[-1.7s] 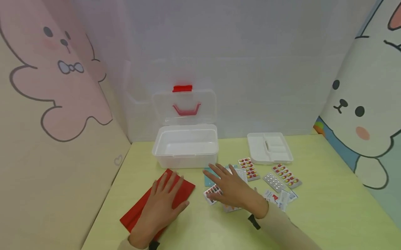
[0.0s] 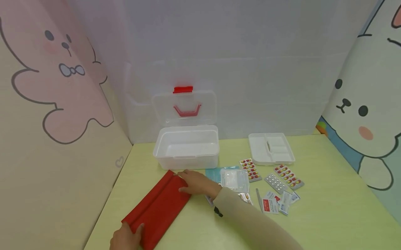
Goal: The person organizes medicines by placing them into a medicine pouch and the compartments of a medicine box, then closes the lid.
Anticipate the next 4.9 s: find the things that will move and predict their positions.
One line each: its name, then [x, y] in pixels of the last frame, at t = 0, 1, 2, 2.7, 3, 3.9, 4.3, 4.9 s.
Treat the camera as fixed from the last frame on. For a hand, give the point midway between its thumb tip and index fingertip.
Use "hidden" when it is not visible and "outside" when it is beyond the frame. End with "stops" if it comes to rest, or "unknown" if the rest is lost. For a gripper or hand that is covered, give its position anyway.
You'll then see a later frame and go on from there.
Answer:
red zippered pouch: [159, 208] [155, 210] [149, 202] [157, 169] [167, 152] [203, 139] [217, 145] [223, 145]
left hand: [135, 231] [129, 223] [118, 221] [128, 179] [140, 159] [172, 144] [183, 149] [189, 151]
right hand: [178, 182] [181, 182] [176, 171] [194, 144] [209, 132] [250, 131] [260, 138] [263, 141]

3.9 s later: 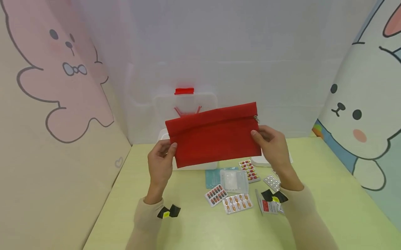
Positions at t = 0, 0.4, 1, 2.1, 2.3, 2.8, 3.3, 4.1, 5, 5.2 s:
red zippered pouch: [215, 135] [226, 143] [230, 147] [224, 147] [218, 150] [211, 152] [218, 154] [231, 157] [236, 157] [236, 156]
left hand: [175, 144] [185, 149] [191, 152] [228, 165] [235, 165] [245, 163] [244, 161] [236, 158] [218, 151] [215, 150]
right hand: [251, 131] [261, 138] [264, 142] [254, 153] [247, 157] [245, 161] [245, 161] [250, 158] [260, 156] [262, 156]

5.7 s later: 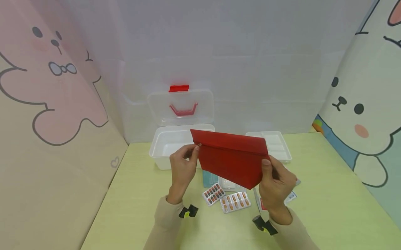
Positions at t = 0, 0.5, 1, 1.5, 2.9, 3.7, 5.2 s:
red zippered pouch: [231, 157] [231, 157] [233, 157] [235, 159] [231, 183] [228, 175] [217, 150]
left hand: [198, 147] [186, 146] [187, 148] [184, 148] [217, 186] [217, 178] [221, 164]
right hand: [262, 157] [265, 155] [269, 154] [268, 154] [247, 154] [245, 144] [221, 157]

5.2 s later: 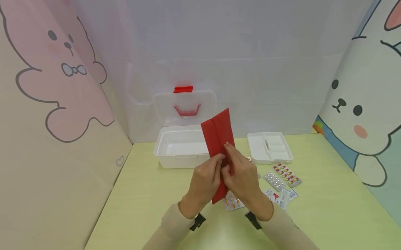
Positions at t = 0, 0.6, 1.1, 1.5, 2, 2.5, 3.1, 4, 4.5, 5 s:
red zippered pouch: [219, 147] [222, 158] [221, 158] [221, 155] [219, 154] [210, 160] [199, 168] [195, 169] stops
left hand: [224, 161] [216, 158] [205, 157] [197, 158] [192, 158] [187, 159] [185, 162] stops
right hand: [224, 154] [234, 152] [243, 150] [249, 150] [250, 150] [234, 159] [222, 161] [257, 181] [259, 198] [261, 202]

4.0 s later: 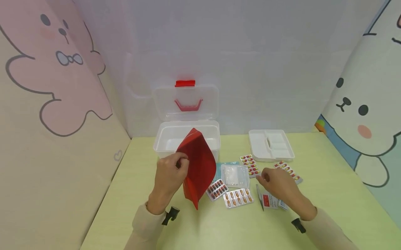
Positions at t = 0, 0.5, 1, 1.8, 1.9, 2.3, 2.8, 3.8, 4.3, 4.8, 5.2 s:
red zippered pouch: [198, 167] [199, 167] [199, 168] [200, 170] [200, 170] [201, 170] [206, 169] [217, 178] [219, 180] [218, 179] [212, 175]
metal tweezers: [260, 198] [260, 198] [261, 197] [260, 194] [260, 190] [260, 182] [238, 162] hidden hidden hidden hidden
left hand: [184, 160] [185, 160] [185, 160] [186, 161] [186, 161] [187, 161] [192, 160] [210, 164] [214, 165] [210, 164] [203, 163]
right hand: [260, 180] [261, 197] [262, 201] [262, 199] [263, 195] [261, 181] [238, 168] [212, 166] unknown

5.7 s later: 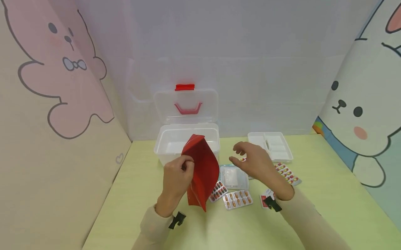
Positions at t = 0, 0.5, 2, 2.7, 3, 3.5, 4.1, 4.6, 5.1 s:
red zippered pouch: [202, 172] [197, 172] [195, 175] [195, 175] [196, 175] [199, 174] [203, 172] [205, 173] [211, 177]
orange capsule blister pack: [237, 199] [237, 199] [236, 201] [238, 196] [241, 184] [244, 170] [239, 162] [225, 165] [214, 169]
left hand: [189, 163] [184, 163] [181, 167] [182, 167] [182, 167] [185, 166] [189, 164] [196, 163] [201, 163]
right hand: [232, 156] [236, 166] [236, 202] [238, 192] [240, 183] [240, 165] [232, 151] [221, 154] [212, 157]

